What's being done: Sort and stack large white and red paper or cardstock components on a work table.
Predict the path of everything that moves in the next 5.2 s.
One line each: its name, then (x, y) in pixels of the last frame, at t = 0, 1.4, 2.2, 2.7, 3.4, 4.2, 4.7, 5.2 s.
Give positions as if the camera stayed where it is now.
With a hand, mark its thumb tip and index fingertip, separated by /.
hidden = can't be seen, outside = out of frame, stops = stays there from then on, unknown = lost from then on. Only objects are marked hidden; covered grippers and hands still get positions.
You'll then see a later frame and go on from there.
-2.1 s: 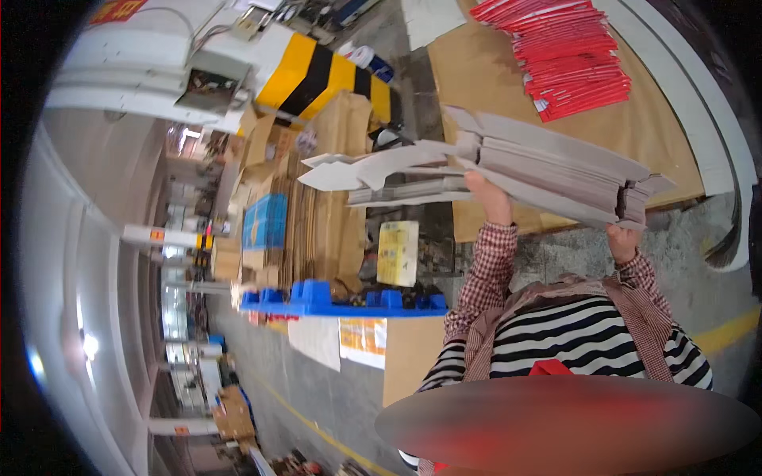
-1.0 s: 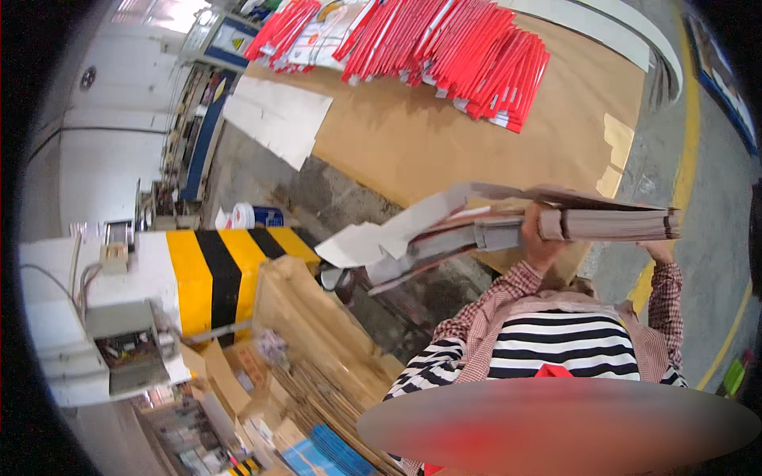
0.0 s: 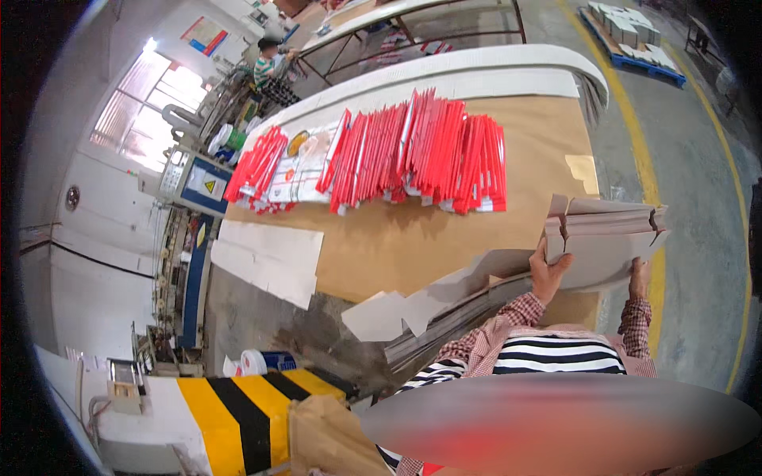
stack of white die-cut cardstock blanks: (536, 271) (503, 285) (490, 282) (509, 276) (518, 277) (400, 315) (352, 321) (308, 294)
left hand: (572, 256)/(560, 238) (439, 219)/(435, 216) (525, 304)/(528, 258) (494, 296)/(494, 244) (450, 274)/(445, 252) (345, 326)/(350, 316) (293, 334)/(299, 324) (269, 300)/(277, 295)
right hand: (635, 256)/(638, 249) (614, 312)/(622, 304) (616, 294)/(619, 283) (618, 301)/(627, 292) (632, 301)/(633, 300) (476, 252)/(496, 265) (432, 249)/(447, 247) (367, 237)/(392, 244)

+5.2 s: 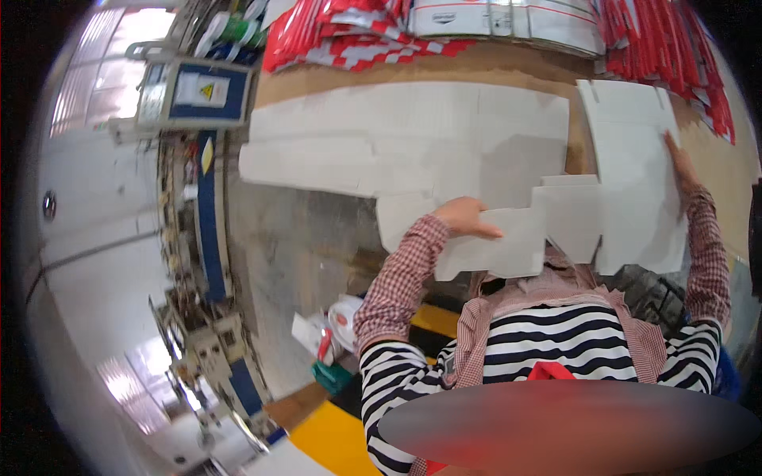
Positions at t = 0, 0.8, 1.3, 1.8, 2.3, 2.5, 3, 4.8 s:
stack of white die-cut cardstock blanks: (571, 214) (498, 202) (499, 206) (420, 173) (405, 187) (401, 190) (405, 191) (507, 203)
left hand: (498, 239)/(486, 221) (426, 207)/(420, 191) (431, 204)/(426, 193) (364, 168)/(350, 162) (373, 183)/(360, 185) (374, 184)/(357, 187) (366, 180)/(359, 184) (414, 254)/(390, 223)
right hand: (669, 138)/(666, 147) (617, 159)/(617, 179) (612, 160)/(615, 179) (682, 173)/(668, 171) (386, 168)/(378, 139) (383, 170)/(378, 141) (380, 162)/(383, 143) (550, 242)/(560, 204)

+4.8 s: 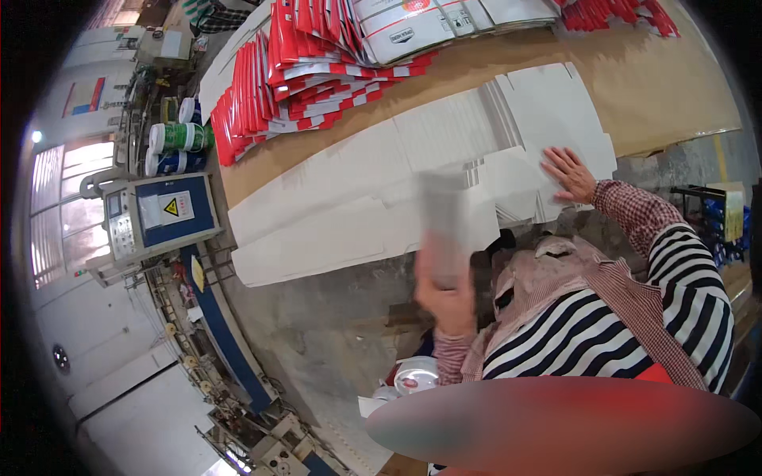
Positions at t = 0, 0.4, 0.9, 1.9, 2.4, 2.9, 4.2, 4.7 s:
stack of white die-cut cardstock blanks: (510, 181) (494, 190) (500, 182) (494, 188) (497, 186) (498, 181) (503, 172) (513, 169)
left hand: (461, 259)/(428, 242) (380, 287)/(388, 253) (426, 248)/(399, 242) (408, 252)/(394, 247) (412, 237)/(381, 235) (389, 235)/(377, 233) (408, 227)/(400, 222) (417, 225)/(407, 226)
right hand: (555, 197)/(546, 162) (558, 196)/(547, 159) (564, 192)/(553, 156) (578, 190)/(562, 151) (588, 187)/(574, 148) (587, 187)/(574, 148) (583, 164)/(580, 140) (586, 154)/(587, 137)

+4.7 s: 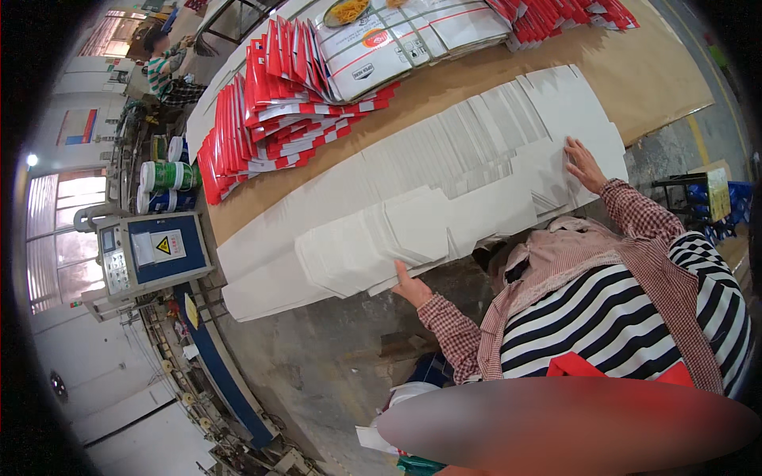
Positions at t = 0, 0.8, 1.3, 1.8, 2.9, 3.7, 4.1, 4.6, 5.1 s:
stack of white die-cut cardstock blanks: (492, 194) (493, 193) (493, 192) (491, 188) (500, 194) (505, 191) stops
left hand: (396, 263)/(387, 265) (388, 259)/(387, 271) (389, 260)/(389, 267) (390, 257)/(380, 262) (396, 261)/(378, 262) (396, 261)/(395, 266) (396, 258)/(396, 258) stops

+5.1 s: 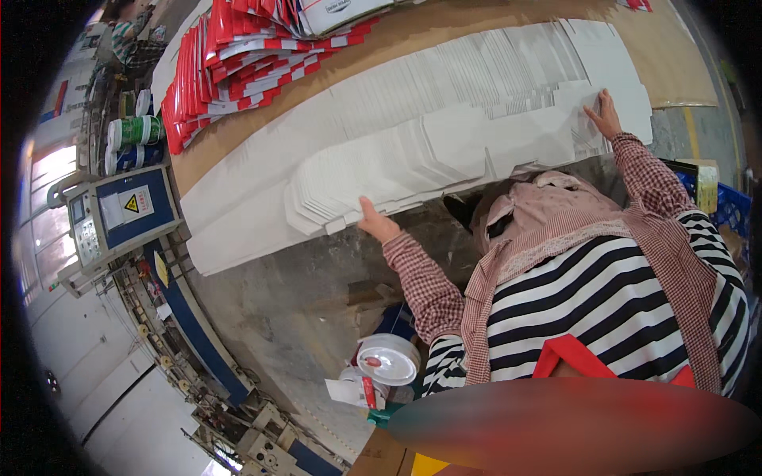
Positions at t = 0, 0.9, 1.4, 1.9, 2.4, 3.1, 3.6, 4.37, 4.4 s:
stack of white die-cut cardstock blanks: (491, 131) (490, 134) (420, 156) (412, 168) (403, 174) (387, 173) (399, 168) (394, 164) (394, 163)
left hand: (360, 198)/(370, 198) (373, 190)/(381, 186) (346, 212)/(353, 201) (358, 200)/(369, 205) (353, 204)/(366, 214) (340, 213)/(313, 216) (354, 213)/(326, 211) stops
right hand: (586, 105)/(601, 90) (613, 102)/(621, 89) (471, 93)/(458, 72) (321, 156)/(318, 146) (315, 159)/(315, 150) (310, 157)/(320, 152) (320, 155)/(333, 144) (326, 159)/(334, 146) (326, 158)/(335, 146)

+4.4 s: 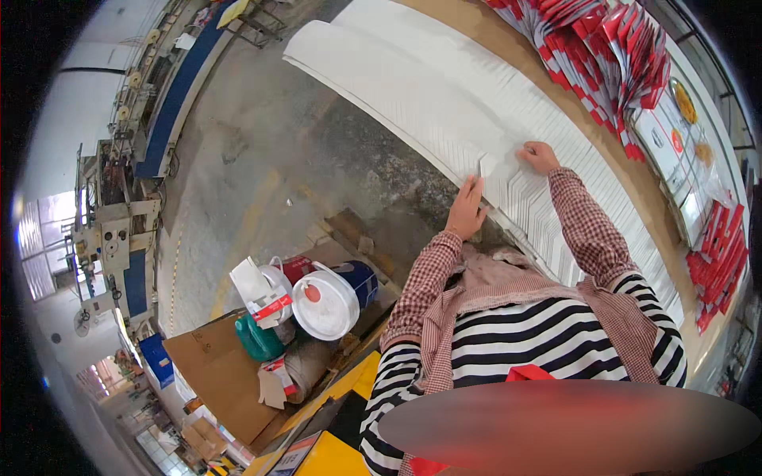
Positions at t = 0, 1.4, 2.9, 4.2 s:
stack of white die-cut cardstock blanks: (554, 225) (551, 227) (562, 233) (560, 242)
right hand: (517, 153)/(527, 154) (525, 156)/(536, 155) (536, 163)/(548, 162) (539, 167)/(548, 173)

